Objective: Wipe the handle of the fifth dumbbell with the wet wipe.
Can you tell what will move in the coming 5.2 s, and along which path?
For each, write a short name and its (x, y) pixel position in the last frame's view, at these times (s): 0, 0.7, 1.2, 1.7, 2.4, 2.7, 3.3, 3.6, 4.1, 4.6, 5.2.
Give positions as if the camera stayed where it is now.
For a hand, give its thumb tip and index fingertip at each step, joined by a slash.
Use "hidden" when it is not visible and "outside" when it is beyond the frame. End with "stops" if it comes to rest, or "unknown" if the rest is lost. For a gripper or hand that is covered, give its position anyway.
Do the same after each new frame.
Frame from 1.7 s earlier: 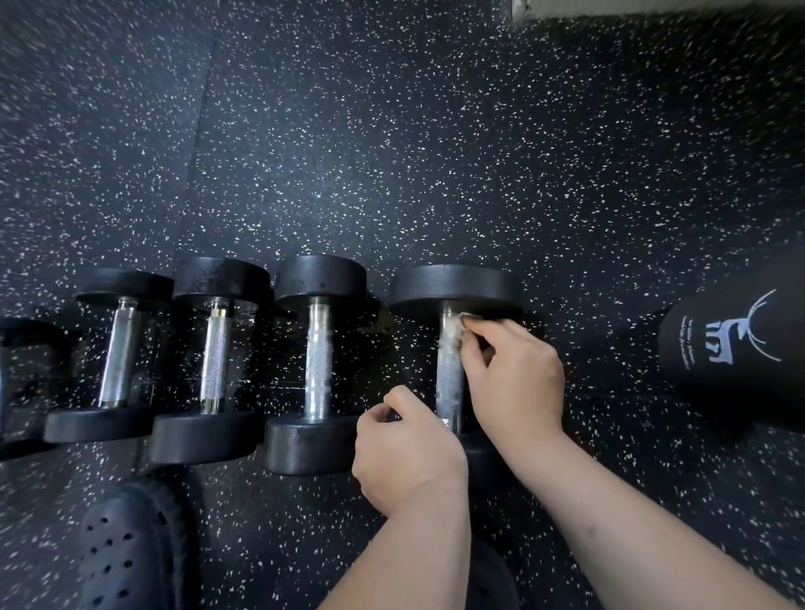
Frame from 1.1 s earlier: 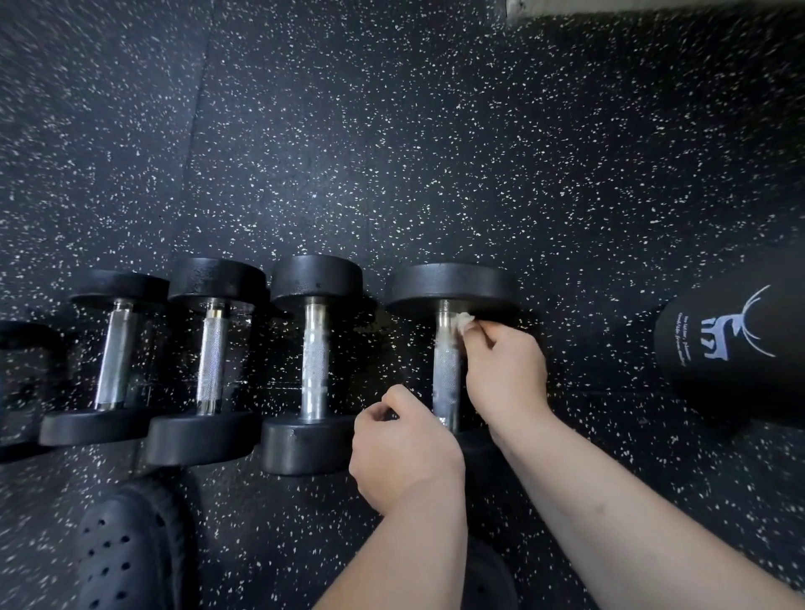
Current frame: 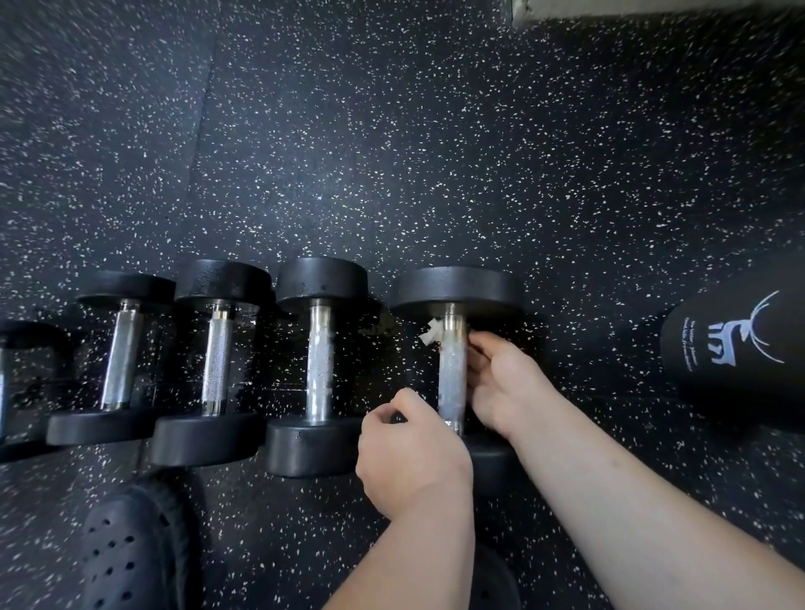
small white wet wipe: (433, 332) (435, 333) (472, 330) (429, 333) (438, 342) (452, 329) (472, 339) (436, 353) (471, 339) (475, 348) (439, 347)
right hand: (462, 338)/(449, 339) (474, 331)/(460, 334) (477, 323)/(466, 326) (448, 374)/(440, 333) (443, 358)/(449, 352) (460, 339)/(461, 335) (473, 344)/(462, 337) (472, 349)/(452, 349) (469, 348)/(456, 348) (476, 341)/(456, 358) (448, 352)/(444, 346)

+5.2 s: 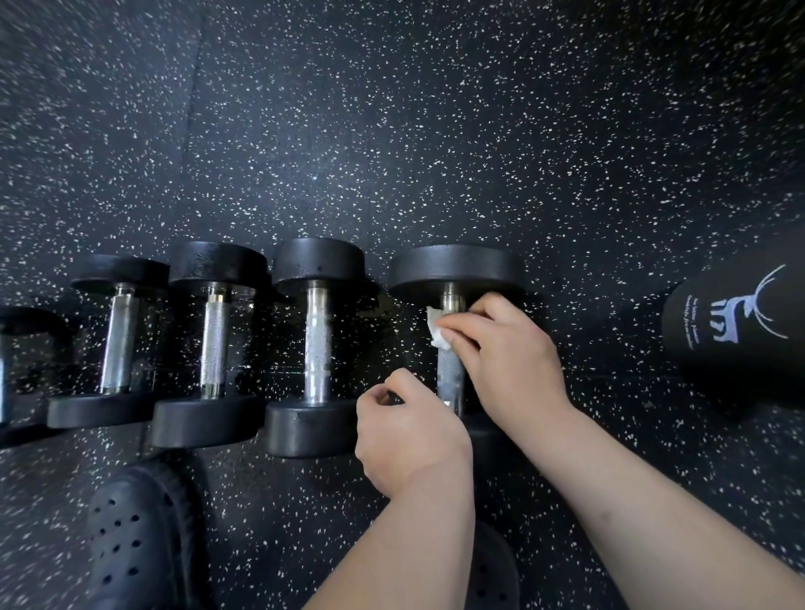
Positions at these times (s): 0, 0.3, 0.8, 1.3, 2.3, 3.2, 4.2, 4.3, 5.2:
small white wet wipe: (436, 327) (434, 336) (430, 338) (430, 335) (429, 341) (448, 352) (430, 355) (435, 354) (472, 360)
left hand: (384, 381)/(393, 385) (378, 386)/(401, 388) (379, 389)/(404, 389) (369, 399)/(407, 409) (375, 392)/(405, 404) stops
right hand: (446, 332)/(441, 326) (440, 338)/(436, 331) (431, 340)/(429, 335) (433, 338)/(429, 333) (426, 346)/(424, 342) (475, 341)/(462, 336) (473, 324)/(439, 343) (476, 329)/(448, 339) (474, 356)/(475, 338)

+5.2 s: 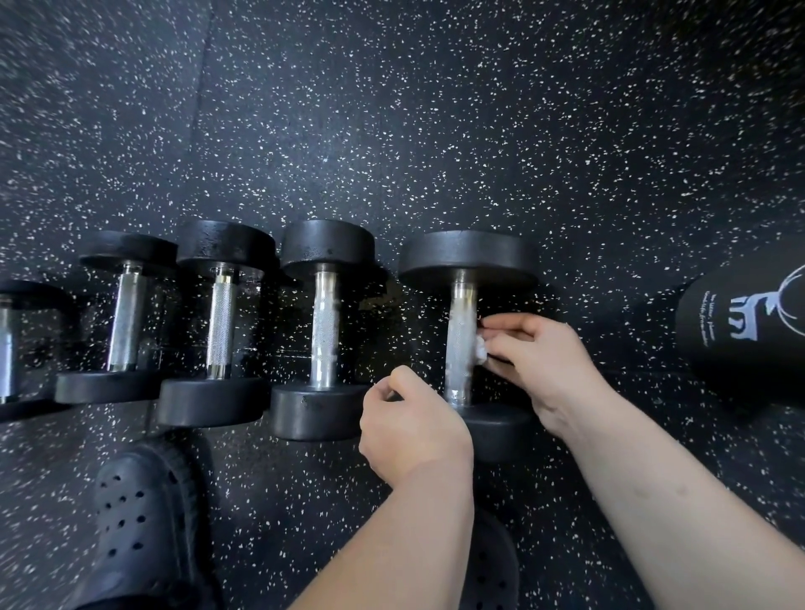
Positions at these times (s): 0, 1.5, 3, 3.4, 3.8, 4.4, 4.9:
small white wet wipe: (481, 350) (434, 348) (455, 353) (478, 353) (478, 366) (439, 364) (437, 362)
right hand: (483, 345)/(485, 327) (435, 354)/(432, 358) (459, 360)/(459, 354) (486, 370)/(485, 365) (477, 369)/(470, 358) (482, 314)/(442, 353) (481, 310)/(442, 347)

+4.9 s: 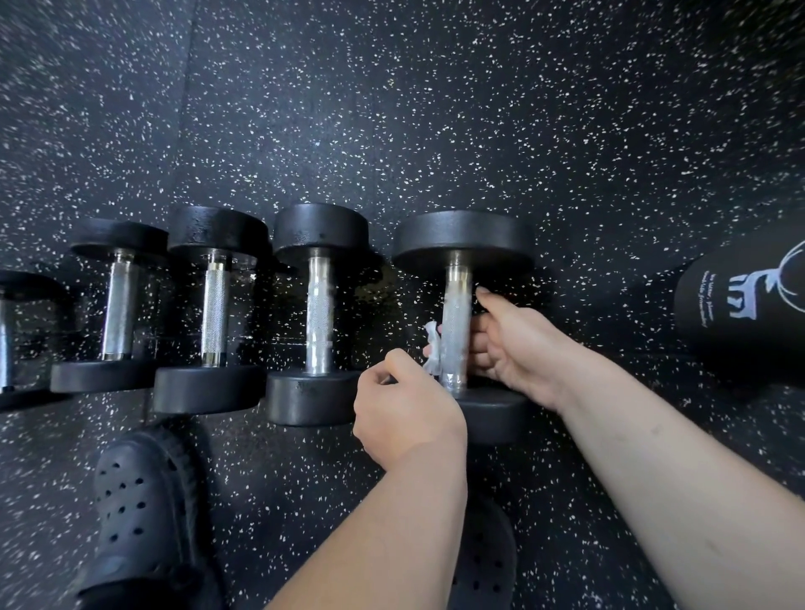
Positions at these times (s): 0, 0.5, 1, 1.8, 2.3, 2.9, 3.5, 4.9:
small white wet wipe: (433, 347) (467, 351) (434, 335) (435, 350) (460, 361) (472, 354) (438, 352) (432, 349)
right hand: (476, 293)/(437, 332) (469, 358)/(472, 337) (427, 357)/(425, 349) (428, 352)/(427, 343) (468, 367)/(468, 358) (482, 336)/(457, 336) (477, 286)/(434, 327) (424, 371)/(423, 362)

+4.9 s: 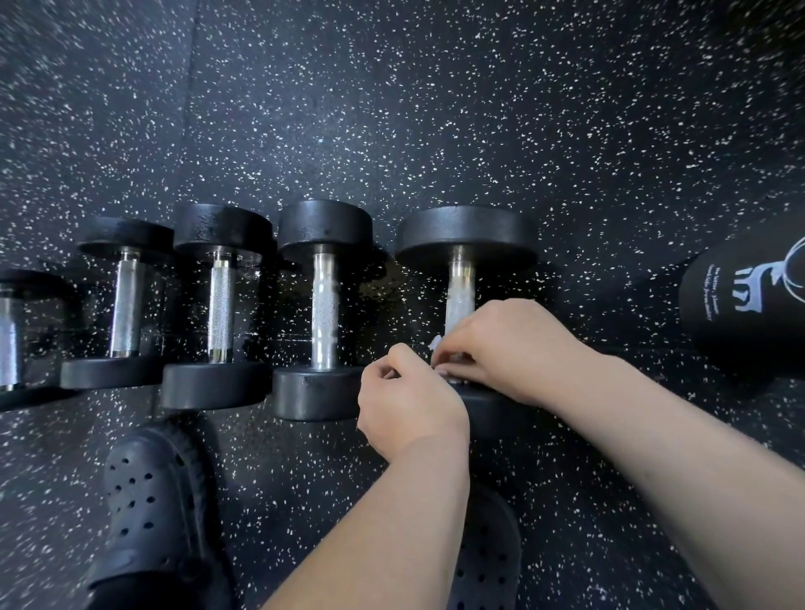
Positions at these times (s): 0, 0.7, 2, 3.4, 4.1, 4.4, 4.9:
small white wet wipe: (436, 345) (453, 360) (468, 368) (475, 363) (446, 369) (447, 372) (449, 377)
right hand: (430, 366)/(428, 357) (448, 365)/(432, 357) (471, 380)/(476, 374) (483, 384)/(461, 344) (450, 377)/(448, 369) (432, 361)/(448, 361) (441, 369)/(422, 360)

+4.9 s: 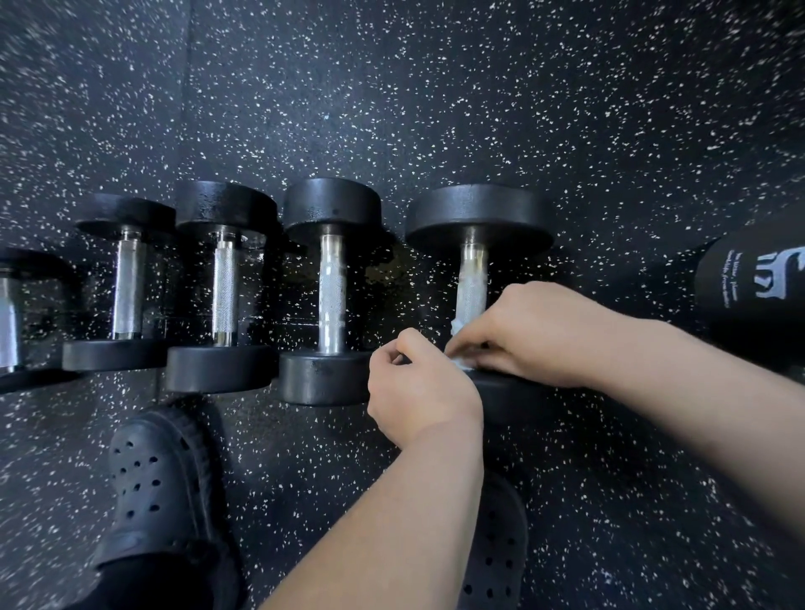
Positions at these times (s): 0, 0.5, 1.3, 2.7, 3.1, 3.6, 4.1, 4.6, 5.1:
small white wet wipe: (460, 362) (456, 340) (485, 296) (446, 334) (448, 349) (460, 350) (468, 356) (475, 362) (491, 336)
right hand: (453, 354)/(433, 345) (450, 348)/(435, 341) (486, 313)/(485, 299) (493, 302)/(448, 338) (492, 352)/(483, 362) (464, 363)/(465, 351) (454, 310)/(457, 335) (480, 368)/(481, 354) (489, 358)/(499, 347)

